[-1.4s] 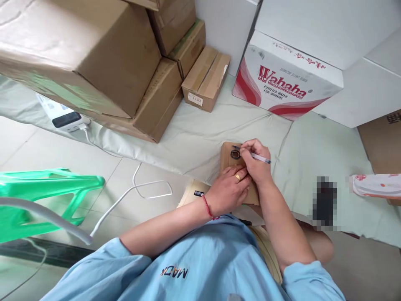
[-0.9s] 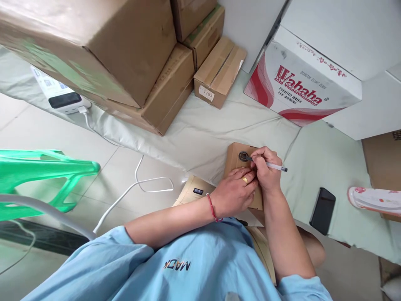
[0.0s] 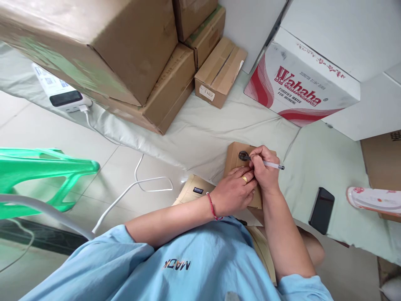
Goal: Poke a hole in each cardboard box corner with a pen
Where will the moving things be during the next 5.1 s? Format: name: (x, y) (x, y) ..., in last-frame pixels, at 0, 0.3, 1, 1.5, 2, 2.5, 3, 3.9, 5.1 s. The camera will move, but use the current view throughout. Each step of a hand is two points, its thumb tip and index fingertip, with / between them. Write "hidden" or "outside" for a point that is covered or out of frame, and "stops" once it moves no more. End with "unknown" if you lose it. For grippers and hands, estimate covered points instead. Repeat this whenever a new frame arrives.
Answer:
small square cardboard box with round logo: (242, 171) (242, 172) (242, 172) (242, 172) (242, 172) (242, 172) (242, 172) (258, 176) (257, 175)
black and clear pen: (266, 163) (265, 162) (268, 165) (271, 164) (270, 163) (267, 163) (265, 163) (304, 199) (306, 191)
black smartphone: (321, 210) (321, 210) (321, 210) (321, 210) (321, 210) (321, 210) (321, 210) (321, 210) (313, 211)
left hand: (253, 190)/(256, 183) (253, 189)/(256, 184) (253, 190)/(256, 184) (253, 190)/(260, 181) (253, 189)/(258, 181) (253, 189)/(257, 182) (253, 190)/(257, 183) (259, 191)/(259, 188) (230, 203)/(242, 198)
right hand: (253, 156)/(250, 159) (253, 156)/(250, 159) (256, 158)/(253, 163) (262, 156)/(258, 161) (261, 153)/(258, 157) (259, 153)/(255, 156) (254, 154)/(250, 157) (304, 201)/(316, 191) (303, 207)/(316, 207)

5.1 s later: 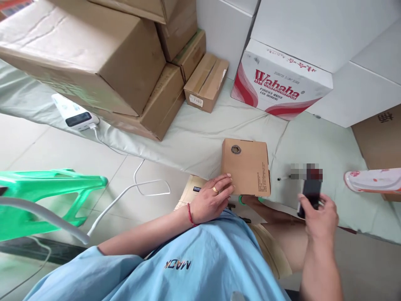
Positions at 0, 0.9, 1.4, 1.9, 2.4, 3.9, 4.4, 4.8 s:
small square cardboard box with round logo: (247, 167) (247, 167) (247, 167) (247, 167) (247, 167) (274, 161) (341, 141) (346, 137)
black smartphone: (310, 197) (240, 166) (240, 165) (239, 166) (240, 167) (320, 189) stops
left hand: (226, 195)/(236, 189) (220, 197)/(231, 189) (203, 187)/(192, 198) (222, 187)/(225, 191) (232, 188)/(231, 190) (244, 185)/(242, 179) (207, 161)/(209, 165) (196, 157)/(201, 156)
right hand: (299, 194)/(314, 194) (230, 176)/(250, 165) (229, 178)/(250, 165) (229, 177)/(250, 165) (230, 178)/(252, 166) (296, 177)/(292, 173) (353, 148)/(346, 142) (359, 132)/(340, 132)

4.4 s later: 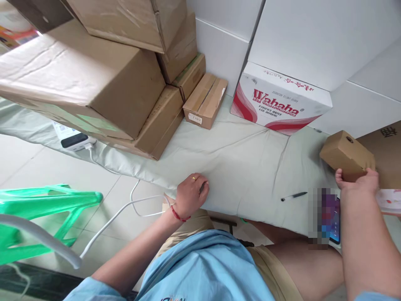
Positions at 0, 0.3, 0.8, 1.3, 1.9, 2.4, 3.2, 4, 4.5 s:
black and clear pen: (296, 196) (296, 196) (296, 196) (296, 196) (296, 196) (296, 196) (296, 192) (340, 244) outside
long taped cardboard box with white label: (206, 100) (206, 100) (206, 100) (212, 97) (219, 124) (280, 200) (241, 198) (258, 210) (306, 268)
left hand: (206, 181)/(208, 185) (195, 176)/(200, 175) (201, 177)/(202, 173) (202, 178)/(202, 173) (202, 178)/(202, 173) (234, 191)/(229, 191) (218, 197)/(233, 205) (245, 245)/(242, 189) (241, 255)/(255, 217)
right hand: (362, 165)/(353, 159) (368, 150)/(346, 150) (209, 121)/(207, 110) (198, 117)/(212, 96) (227, 140)/(233, 135) (310, 234)/(289, 215) (300, 195)/(291, 186) (338, 229)/(320, 221) (400, 283)/(358, 257)

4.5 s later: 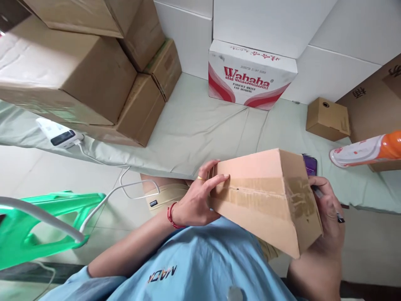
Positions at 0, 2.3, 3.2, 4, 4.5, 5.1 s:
black and clear pen: (327, 203) (313, 196) (321, 201) (299, 181) (311, 187) (300, 181)
long taped cardboard box with white label: (266, 199) (224, 156) (228, 163) (211, 135) (214, 143) (212, 162)
left hand: (223, 208)/(230, 175) (200, 181)/(192, 153) (201, 187)/(192, 159) (224, 147)/(228, 152) (220, 155)/(213, 128) (220, 176)/(224, 148)
right hand: (326, 190)/(307, 185) (329, 185)/(303, 182) (308, 185)/(307, 189) (292, 176)/(297, 181) (293, 176)/(296, 178) (284, 172)/(284, 176)

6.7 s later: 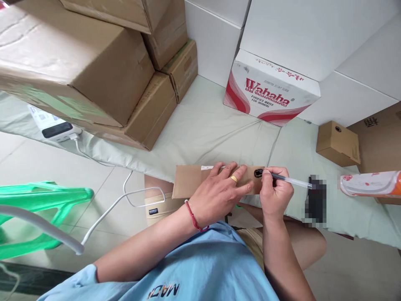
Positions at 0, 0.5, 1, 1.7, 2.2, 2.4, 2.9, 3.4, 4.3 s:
black and clear pen: (288, 180) (290, 179) (284, 177) (293, 182) (293, 184) (291, 184) (291, 182) (316, 191) (285, 180)
right hand: (266, 169)/(264, 174) (270, 168)/(267, 173) (264, 169)/(261, 175) (274, 176)/(270, 179) (275, 174)/(274, 177) (271, 171)/(269, 175) (274, 173)/(272, 175) (294, 174)/(297, 177) (302, 190)/(325, 196)

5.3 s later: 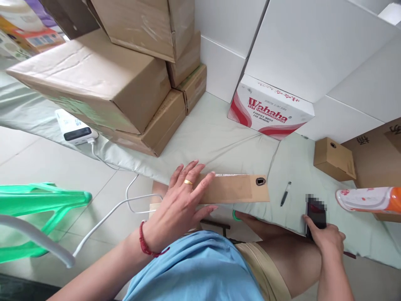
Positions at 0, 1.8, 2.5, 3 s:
black smartphone: (316, 217) (268, 194) (314, 219) (310, 211)
long taped cardboard box with white label: (226, 189) (224, 187) (227, 188) (235, 190)
left hand: (212, 200)/(215, 176) (208, 205)/(208, 168) (196, 204)/(185, 170) (205, 200)/(203, 175)
right hand: (304, 214)/(325, 226) (257, 200)/(277, 191) (302, 219)/(319, 222) (301, 213)/(301, 215)

